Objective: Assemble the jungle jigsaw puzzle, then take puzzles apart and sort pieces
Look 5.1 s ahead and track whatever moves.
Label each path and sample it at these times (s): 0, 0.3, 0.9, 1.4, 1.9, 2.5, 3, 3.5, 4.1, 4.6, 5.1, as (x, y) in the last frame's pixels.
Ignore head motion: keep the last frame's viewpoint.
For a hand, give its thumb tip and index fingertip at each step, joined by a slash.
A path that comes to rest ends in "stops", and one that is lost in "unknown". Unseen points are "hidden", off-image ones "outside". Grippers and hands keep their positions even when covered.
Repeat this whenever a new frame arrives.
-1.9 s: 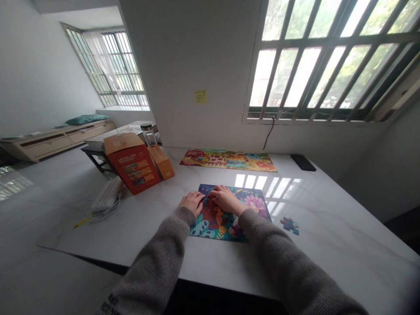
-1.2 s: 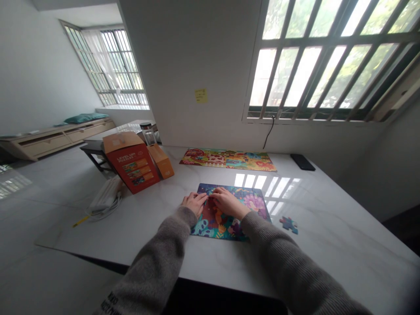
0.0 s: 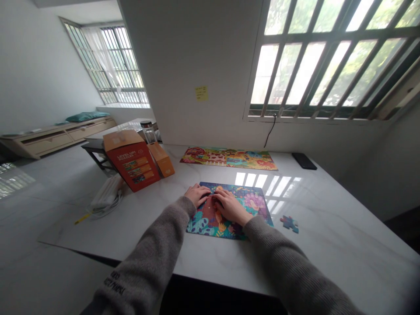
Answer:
blue jigsaw piece: (289, 223) (289, 223) (289, 223) (290, 221) (290, 222) (277, 211) (239, 204) (233, 199) (230, 201) (228, 198) (234, 207)
left hand: (208, 198)/(211, 194) (207, 196)/(210, 195) (206, 200)/(210, 197) (207, 200)/(210, 196) (206, 200)/(210, 196) (223, 200)/(227, 197) (237, 205)/(232, 206) (231, 197)/(225, 197) (228, 196)/(228, 196) (226, 195)/(225, 194) (233, 201)/(231, 194)
right hand: (216, 203)/(211, 198) (217, 203)/(212, 202) (229, 215)/(222, 207) (288, 223)/(287, 215) (288, 226)/(288, 217) (278, 212)/(277, 205) (242, 202)/(238, 198) (243, 206)/(238, 202) (249, 201)/(245, 197) (247, 204)/(242, 198) (238, 209)/(236, 202)

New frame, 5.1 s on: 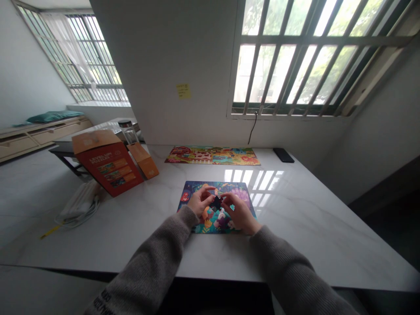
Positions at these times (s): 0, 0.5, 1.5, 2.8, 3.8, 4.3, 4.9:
left hand: (216, 197)/(216, 190) (214, 195)/(211, 193) (205, 199)/(208, 201) (219, 200)/(217, 194) (210, 193)/(210, 198) (208, 202)/(211, 201) (211, 206)/(215, 204)
right hand: (222, 204)/(220, 198) (222, 206)/(219, 192) (218, 206)/(215, 203) (224, 193)/(224, 185) (219, 204)/(218, 195) (218, 207)/(216, 201) (233, 198)/(223, 199)

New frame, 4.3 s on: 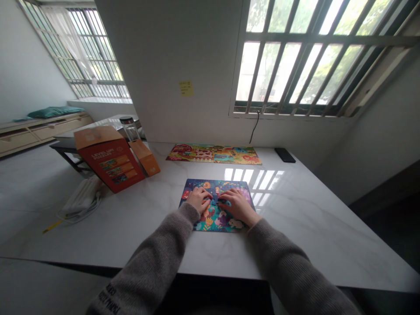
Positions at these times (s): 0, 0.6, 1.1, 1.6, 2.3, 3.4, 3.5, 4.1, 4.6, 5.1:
purple and teal jungle puzzle: (217, 206) (217, 206) (217, 206) (217, 206) (215, 201) (213, 179) stops
left hand: (209, 200)/(212, 199) (212, 204)/(216, 202) (220, 219)/(220, 201) (194, 226)/(195, 202) (179, 220)/(181, 208) (184, 192)/(186, 184) (184, 191)/(186, 183) (183, 191)/(185, 184) (186, 194)/(191, 195) (192, 195)/(197, 196)
right hand: (219, 206)/(218, 200) (235, 197)/(225, 197) (226, 209)/(222, 202) (238, 224)/(233, 209) (253, 224)/(245, 217) (242, 193)/(236, 191) (242, 193)/(236, 191) (242, 194)/(237, 188) (237, 190)/(232, 185) (227, 192)/(222, 188)

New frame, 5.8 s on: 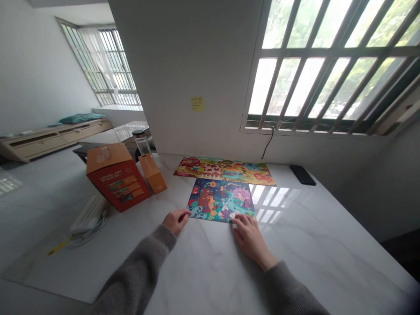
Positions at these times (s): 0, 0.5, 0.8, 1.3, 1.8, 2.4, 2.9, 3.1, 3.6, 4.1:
flat orange box with hinged lid: (153, 174) (153, 174) (153, 174) (152, 167) (216, 195) (237, 213) (231, 209) (235, 221) (228, 264) (225, 297)
left hand: (188, 214)/(192, 214) (186, 213)/(190, 213) (175, 183)/(175, 172) (169, 178)/(169, 176) (182, 199)/(185, 198) (226, 229)/(219, 206) (206, 214)/(210, 206) (208, 230)/(208, 211) (173, 236)/(183, 222) (199, 238)/(205, 231)
right hand: (237, 229)/(230, 221) (238, 231)/(231, 224) (237, 230)/(231, 223) (237, 231)/(231, 224) (237, 221)/(233, 208) (254, 221)/(253, 205) (259, 224)/(250, 217) (265, 236)/(254, 224) (285, 225)/(272, 215) (298, 300)/(286, 261)

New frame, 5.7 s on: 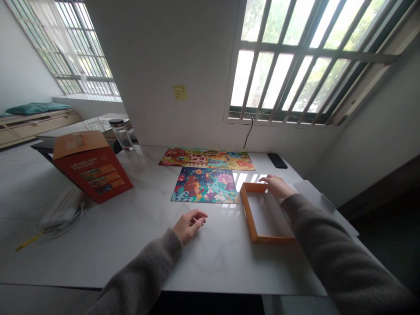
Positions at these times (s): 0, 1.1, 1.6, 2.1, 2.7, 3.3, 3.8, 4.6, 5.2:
right hand: (264, 183)/(259, 182) (213, 227)/(200, 220) (213, 221)/(204, 218) (192, 206)/(185, 200) (194, 202)/(189, 196) (198, 201)/(192, 199) (201, 201)/(193, 195) (213, 202)/(206, 200) (207, 202)/(203, 194)

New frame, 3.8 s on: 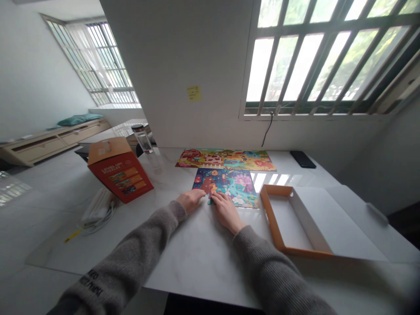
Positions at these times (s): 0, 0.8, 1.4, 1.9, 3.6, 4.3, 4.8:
bunch of teal jigsaw pieces: (203, 199) hidden hidden hidden hidden (204, 193) (218, 193)
left hand: (200, 199)/(207, 196) (216, 198)/(221, 197) (214, 200)/(218, 199) (213, 197)/(217, 196) unknown
right hand: (218, 204)/(210, 197) (231, 205)/(224, 203) (225, 204)/(220, 197) (226, 205)/(222, 197) (221, 206)/(221, 201) (223, 202)/(220, 202) (233, 203)/(228, 195)

